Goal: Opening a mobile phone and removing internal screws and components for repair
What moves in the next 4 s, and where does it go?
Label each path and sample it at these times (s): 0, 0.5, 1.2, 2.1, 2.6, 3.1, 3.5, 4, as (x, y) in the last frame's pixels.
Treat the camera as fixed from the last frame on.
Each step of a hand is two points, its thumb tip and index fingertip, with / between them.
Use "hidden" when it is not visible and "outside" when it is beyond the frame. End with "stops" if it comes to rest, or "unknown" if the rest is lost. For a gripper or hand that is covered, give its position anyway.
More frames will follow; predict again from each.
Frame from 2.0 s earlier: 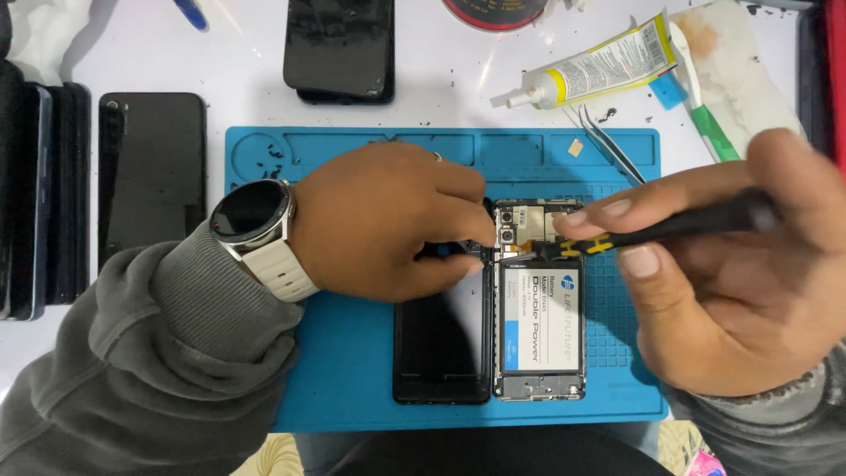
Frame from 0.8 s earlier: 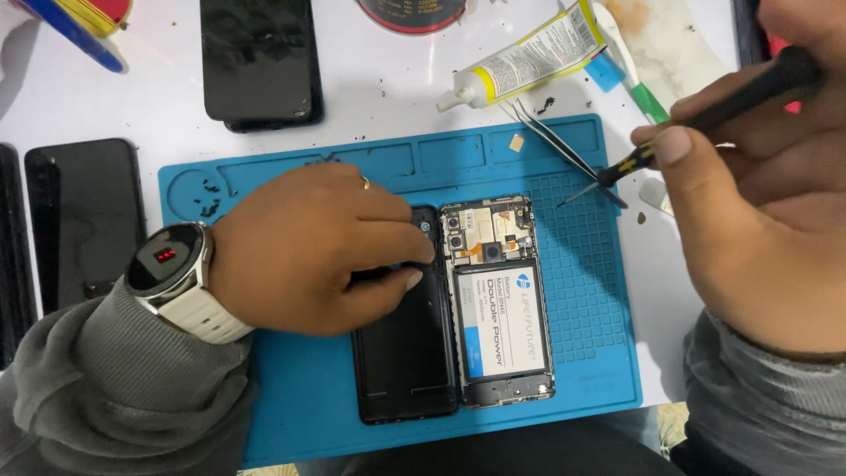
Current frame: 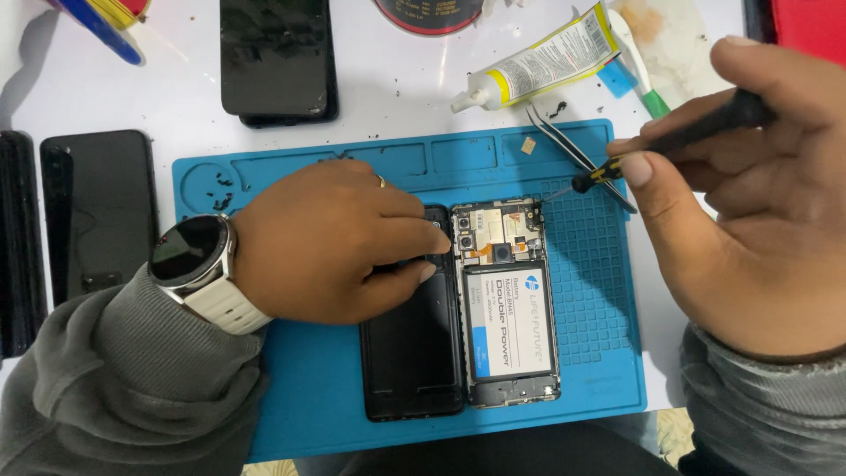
black and yellow screwdriver: (654, 149) (621, 184) (621, 187) (630, 179) (624, 181) (625, 186) (627, 184) (642, 167)
right hand: (635, 158)/(727, 60) (608, 189)/(646, 124) (586, 195)/(641, 122) (616, 194)/(691, 82) (606, 197)/(674, 96) (595, 187)/(672, 105) (602, 181)/(686, 97) (645, 176)/(742, 54)

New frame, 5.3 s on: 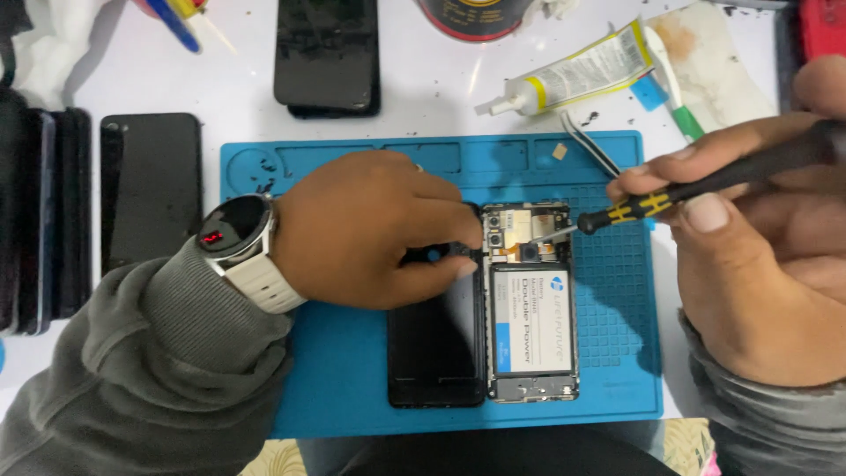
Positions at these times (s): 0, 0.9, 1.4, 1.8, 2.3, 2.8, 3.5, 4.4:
black and yellow screwdriver: (687, 193) (721, 145) (660, 164) (655, 175) (608, 201) (630, 190) (625, 205) (624, 207)
left hand: (468, 265)/(465, 258) (462, 280)/(458, 275) (465, 237)/(481, 223) (463, 243)/(480, 223) stops
right hand: (702, 193)/(801, 72) (724, 135)/(815, 60) (652, 163)/(744, 82) (633, 186)/(722, 107) (599, 218)/(625, 149) (620, 207)/(676, 129) (611, 222)/(666, 161) (614, 232)/(680, 150)

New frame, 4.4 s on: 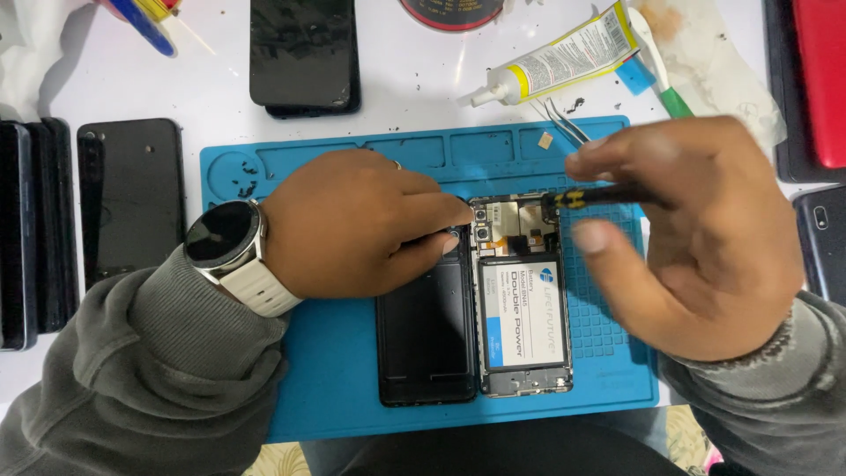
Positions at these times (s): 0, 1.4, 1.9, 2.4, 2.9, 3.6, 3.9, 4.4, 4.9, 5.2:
black and yellow screwdriver: (605, 196) (633, 167) (629, 168) (627, 170) (628, 172) (613, 185) (610, 197) (640, 175) (588, 174) (580, 176)
right hand: (597, 221)/(658, 134) (646, 171)/(788, 38) (640, 178)/(752, 53) (638, 180)/(733, 65) (643, 186)/(736, 73) (615, 203)/(663, 120) (600, 216)/(662, 120) (627, 199)/(773, 75) (576, 185)/(657, 99) (569, 185)/(646, 101)

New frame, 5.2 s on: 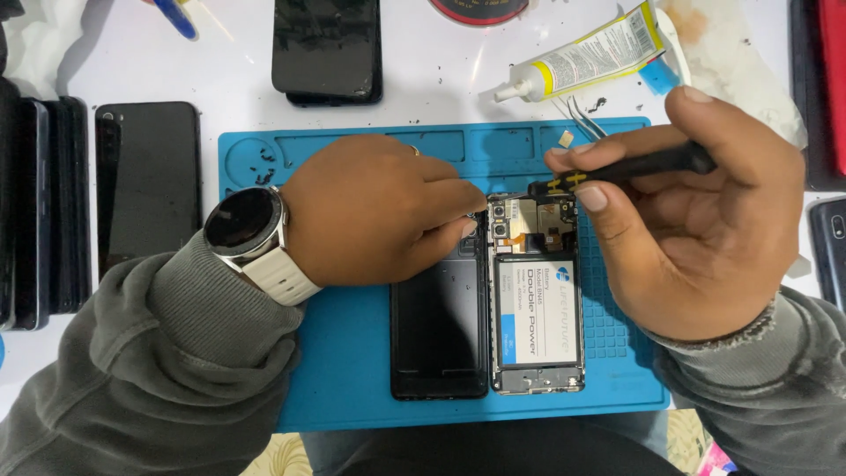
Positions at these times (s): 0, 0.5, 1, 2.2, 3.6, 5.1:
black and yellow screwdriver: (608, 173) (564, 186) (577, 169) (570, 173) (571, 193) (610, 191)
left hand: (463, 223)/(469, 211) (465, 225)/(474, 209) (463, 225)/(477, 206) (464, 213)/(468, 204) (464, 216)/(465, 202) (465, 216)/(476, 196)
right hand: (594, 183)/(683, 99) (528, 190)/(566, 153) (539, 170)/(581, 118) (548, 202)/(592, 106) (552, 212)/(597, 151) (575, 200)/(581, 196)

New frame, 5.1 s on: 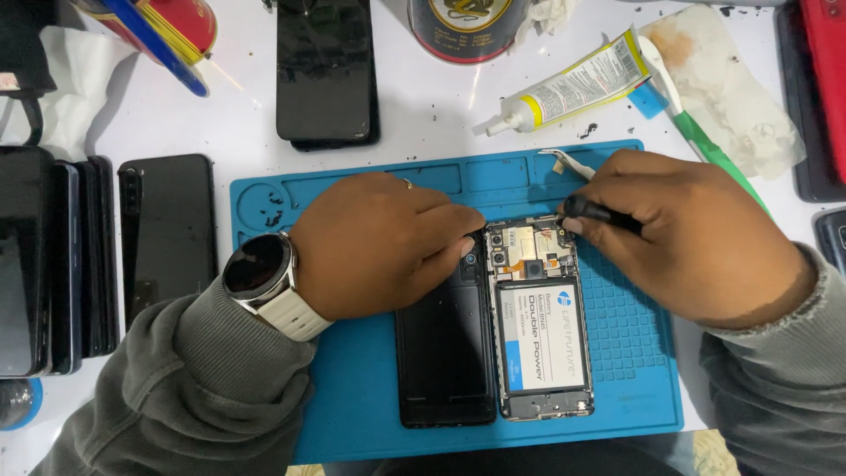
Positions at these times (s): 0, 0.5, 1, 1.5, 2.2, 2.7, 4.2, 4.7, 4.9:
black and yellow screwdriver: (605, 216) (609, 213) (607, 210) (613, 212) (610, 230) (600, 258) (632, 246) (644, 236) (644, 234)
small black phone bracket: (531, 221) (532, 217) (532, 216) (528, 216) (517, 227) (534, 233) (519, 236) (521, 229) (520, 228)
left hand: (465, 247)/(474, 227) (464, 246)/(472, 226) (464, 246)/(474, 227) (465, 242)/(478, 216) (478, 239)/(513, 220) (470, 263)/(519, 224) (485, 254)/(526, 217) (463, 225)/(507, 226) (468, 232)/(508, 228)
right hand: (572, 226)/(578, 221) (578, 217)/(576, 211) (574, 215)/(570, 203) (574, 219)/(580, 212) (569, 220)/(559, 212) (571, 234)/(517, 202) (572, 230)/(547, 208) (563, 229)/(561, 221) (563, 226)/(563, 219)

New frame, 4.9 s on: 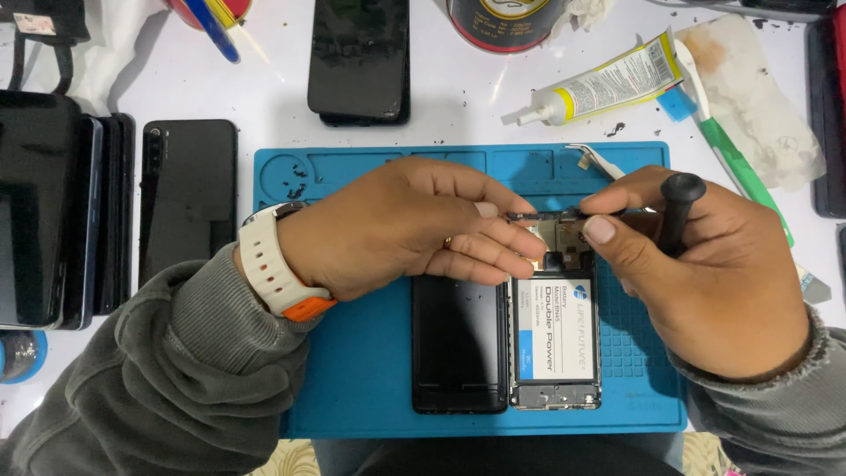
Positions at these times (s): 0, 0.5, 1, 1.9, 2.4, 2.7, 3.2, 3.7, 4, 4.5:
black and yellow screwdriver: (673, 230) (684, 225) (649, 245) (745, 208) (715, 226) (719, 226) (702, 223) (717, 227) (708, 224) (680, 235)
small black phone bracket: (549, 216) (590, 228) (548, 242) (447, 205) (404, 161) stops
left hand: (504, 212)/(537, 215) (471, 293)/(481, 297) (518, 241)/(517, 250) (482, 215)/(476, 213) (478, 254)/(499, 233) stops
right hand: (591, 217)/(591, 211) (609, 212)/(607, 202) (574, 245)/(567, 227) (706, 170)/(674, 160) (695, 167)/(650, 180) (702, 163)/(660, 179) (683, 166)/(639, 184) (703, 167)/(655, 182) (689, 169)/(644, 185) (662, 176)/(617, 192)

